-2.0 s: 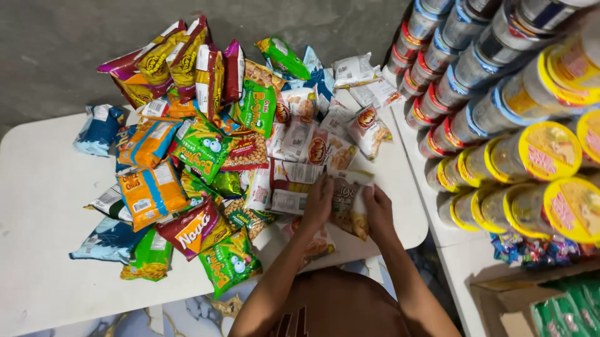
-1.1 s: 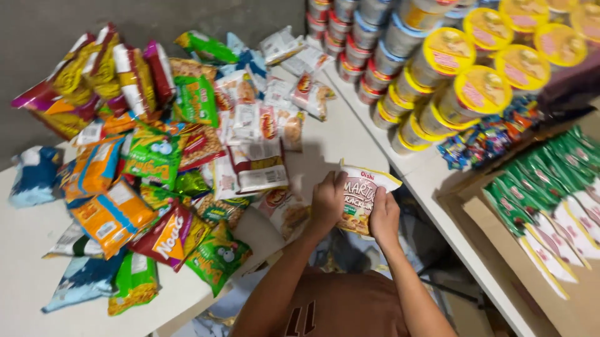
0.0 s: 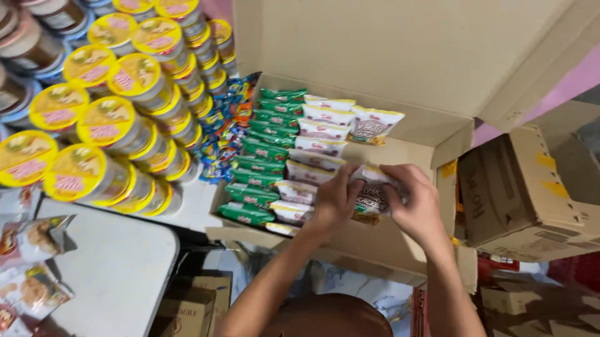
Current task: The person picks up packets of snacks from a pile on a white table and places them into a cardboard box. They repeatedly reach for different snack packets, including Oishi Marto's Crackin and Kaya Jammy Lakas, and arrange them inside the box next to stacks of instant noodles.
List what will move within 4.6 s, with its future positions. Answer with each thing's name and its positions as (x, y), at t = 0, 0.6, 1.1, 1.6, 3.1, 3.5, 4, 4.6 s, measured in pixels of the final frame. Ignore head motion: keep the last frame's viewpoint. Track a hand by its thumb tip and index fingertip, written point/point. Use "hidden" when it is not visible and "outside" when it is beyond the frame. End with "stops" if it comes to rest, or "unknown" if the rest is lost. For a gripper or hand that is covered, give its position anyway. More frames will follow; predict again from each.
Oishi Marty's Cracklin' packet: (372, 194) (385, 129) (378, 124) (381, 122) (381, 124) (396, 141) stops
left hand: (359, 181)/(355, 167) (388, 141)/(388, 146) (363, 131)/(379, 132) (366, 123)/(379, 125) (373, 127)/(384, 134) (377, 159)/(386, 155) (261, 226)/(272, 216) (149, 317)/(159, 303)
right hand: (388, 187)/(385, 169) (398, 125)/(399, 113) (390, 115)/(387, 103) (391, 113)/(392, 99) (393, 137)/(411, 124) (383, 160)/(379, 156) (284, 225)/(283, 219) (159, 331)/(159, 325)

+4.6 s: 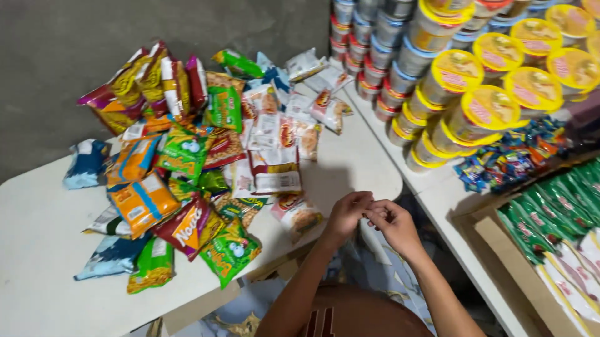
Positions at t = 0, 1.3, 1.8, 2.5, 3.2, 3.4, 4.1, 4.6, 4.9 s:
white and pink Kirei flakes packet: (329, 110) (320, 103) (318, 120) (302, 142) (364, 185) (405, 201) outside outside outside
left hand: (366, 199)/(370, 196) (313, 124)/(307, 118) (308, 112)/(290, 117) (290, 127)/(277, 128) (342, 165)/(347, 171) (383, 181)/(384, 183) outside outside outside
right hand: (370, 214)/(369, 210) (336, 86)/(333, 94) (322, 111)/(322, 118) (308, 119)/(308, 124) (394, 170)/(381, 175) (439, 192)/(421, 196) outside outside outside

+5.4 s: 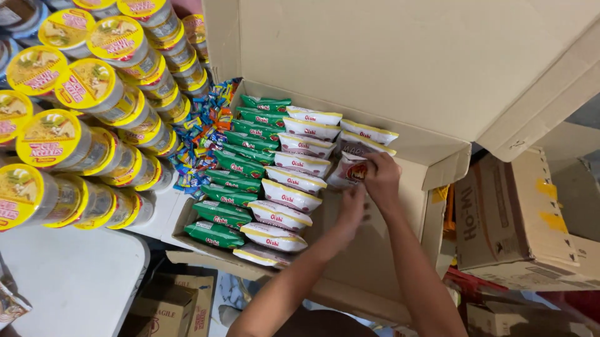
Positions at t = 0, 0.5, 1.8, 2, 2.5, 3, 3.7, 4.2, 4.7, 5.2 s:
white and pink Kirei flakes packet: (351, 171) (351, 168) (352, 160) (350, 158) (349, 156) (356, 166) (348, 192) stops
left hand: (360, 183)/(358, 186) (331, 166)/(358, 162) (335, 159)/(358, 156) (333, 158)/(355, 161) (328, 163)/(357, 164) (350, 170)/(383, 178) (226, 244)/(245, 254) (71, 325)/(97, 322) outside outside
right hand: (369, 160)/(367, 156) (357, 155)/(362, 159) (359, 152)/(358, 149) (360, 146)/(357, 142) (359, 145)/(357, 130) (372, 171)/(371, 160) (237, 248)/(232, 241) (68, 321)/(72, 315) outside outside

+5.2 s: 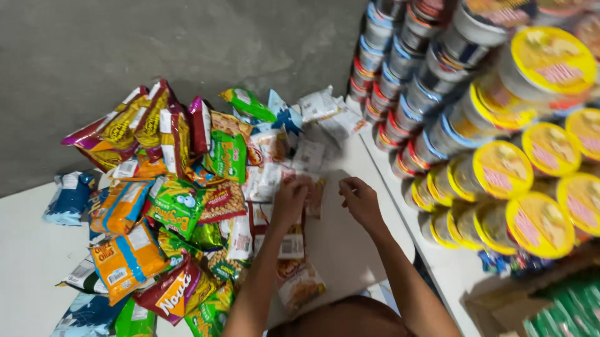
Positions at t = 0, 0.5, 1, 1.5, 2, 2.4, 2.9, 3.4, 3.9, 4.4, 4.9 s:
white and pink Kirei flakes packet: (318, 104) (318, 104) (314, 119) (321, 116) (321, 152) (381, 211) (533, 329) outside outside outside outside
left hand: (306, 186)/(312, 186) (305, 139)/(307, 127) (317, 129)/(306, 118) (318, 120)/(314, 127) (313, 139)/(305, 139) (374, 195)/(365, 195) (541, 314)/(526, 298) outside outside outside outside
right hand: (341, 184)/(340, 186) (336, 133)/(339, 120) (331, 138)/(334, 128) (330, 149)/(319, 145) (338, 160)/(352, 144) (405, 206)/(400, 197) (553, 333)/(550, 316) outside outside outside outside

